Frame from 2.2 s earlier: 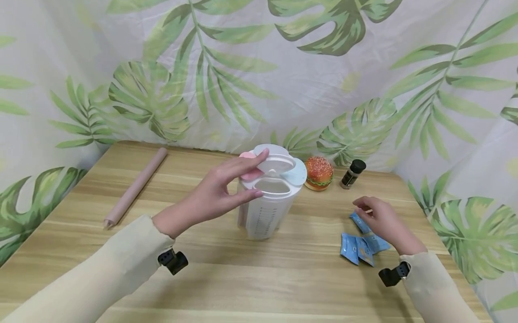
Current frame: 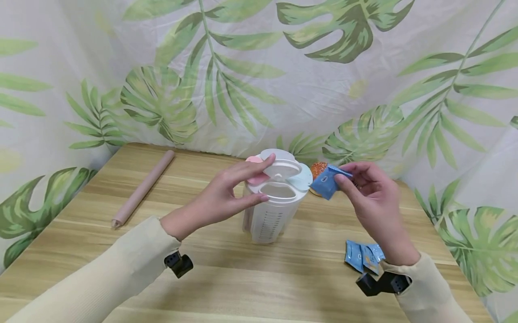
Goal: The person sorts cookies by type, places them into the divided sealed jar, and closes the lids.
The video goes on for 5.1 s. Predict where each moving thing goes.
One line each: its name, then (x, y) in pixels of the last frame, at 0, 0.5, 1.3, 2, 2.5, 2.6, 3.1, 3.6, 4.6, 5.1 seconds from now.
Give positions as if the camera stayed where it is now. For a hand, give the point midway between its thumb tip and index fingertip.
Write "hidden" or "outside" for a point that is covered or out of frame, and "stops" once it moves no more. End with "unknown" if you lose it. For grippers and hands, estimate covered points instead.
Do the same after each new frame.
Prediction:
blue cookie packet: (328, 181) (296, 178) (273, 197) (263, 221) stops
right hand: (327, 175) (300, 176) (276, 198) (275, 201) (294, 197) (305, 197) (340, 210) (371, 239) (377, 242) (377, 244)

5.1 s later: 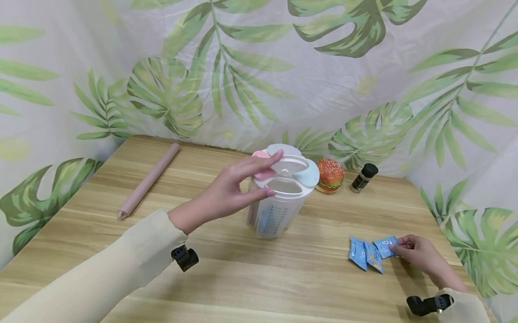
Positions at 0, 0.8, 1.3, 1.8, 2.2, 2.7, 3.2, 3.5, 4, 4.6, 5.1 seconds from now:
blue cookie packet: (386, 247) (389, 221) (361, 196) (328, 178) (299, 174) (287, 185) (281, 193) hidden hidden hidden hidden
right hand: (381, 243) (383, 214) (355, 189) (328, 174) (302, 175) (285, 186) (282, 196) (280, 198) (280, 198) (283, 197) (291, 194)

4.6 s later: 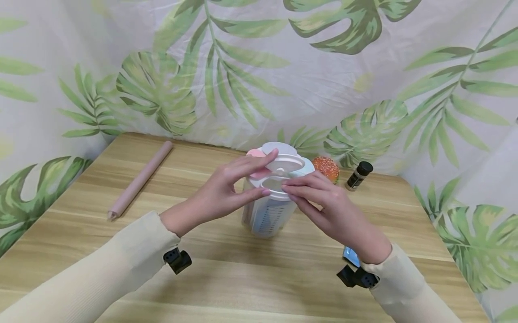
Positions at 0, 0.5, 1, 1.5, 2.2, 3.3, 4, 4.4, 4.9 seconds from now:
blue cookie packet: (368, 255) (368, 255) (368, 255) (368, 255) (373, 255) (371, 213) (327, 186) (307, 171) (287, 182)
right hand: (279, 197) (287, 194) (335, 203) (355, 241) (358, 246) (362, 206) (321, 182) (300, 172) (281, 185)

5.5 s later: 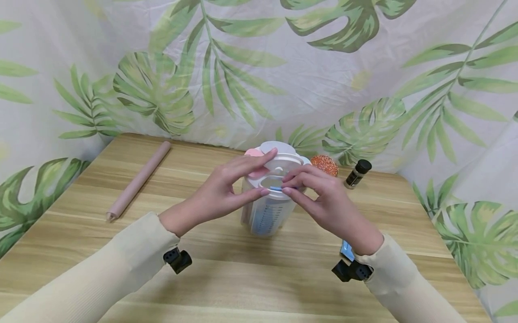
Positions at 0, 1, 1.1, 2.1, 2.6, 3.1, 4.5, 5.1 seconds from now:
blue cookie packet: (347, 249) (347, 249) (347, 249) (347, 249) (349, 247) (350, 246) (355, 201) (322, 183)
right hand: (275, 194) (272, 196) (273, 195) (322, 216) (338, 241) (339, 240) (345, 192) (316, 179)

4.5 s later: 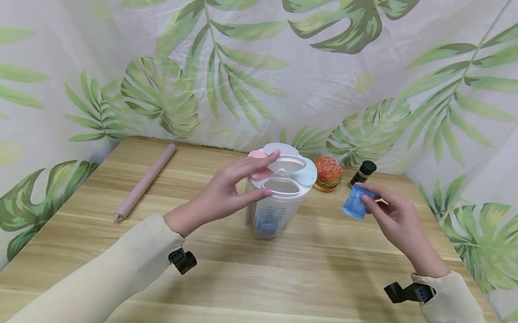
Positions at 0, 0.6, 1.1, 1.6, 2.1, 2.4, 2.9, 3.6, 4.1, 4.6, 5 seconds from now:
blue cookie packet: (358, 202) (322, 183) (293, 177) (281, 186) hidden hidden hidden hidden hidden hidden hidden
white flip lid of the divided jar: (286, 165) (286, 165) (286, 165) (286, 165) (286, 165) (286, 165) (286, 165) (284, 166) (283, 166) (283, 172) (283, 179)
right hand: (348, 193) (319, 180) (295, 174) (278, 189) (276, 196) (276, 198) (278, 195) (293, 162) (290, 167) (290, 181) (289, 190)

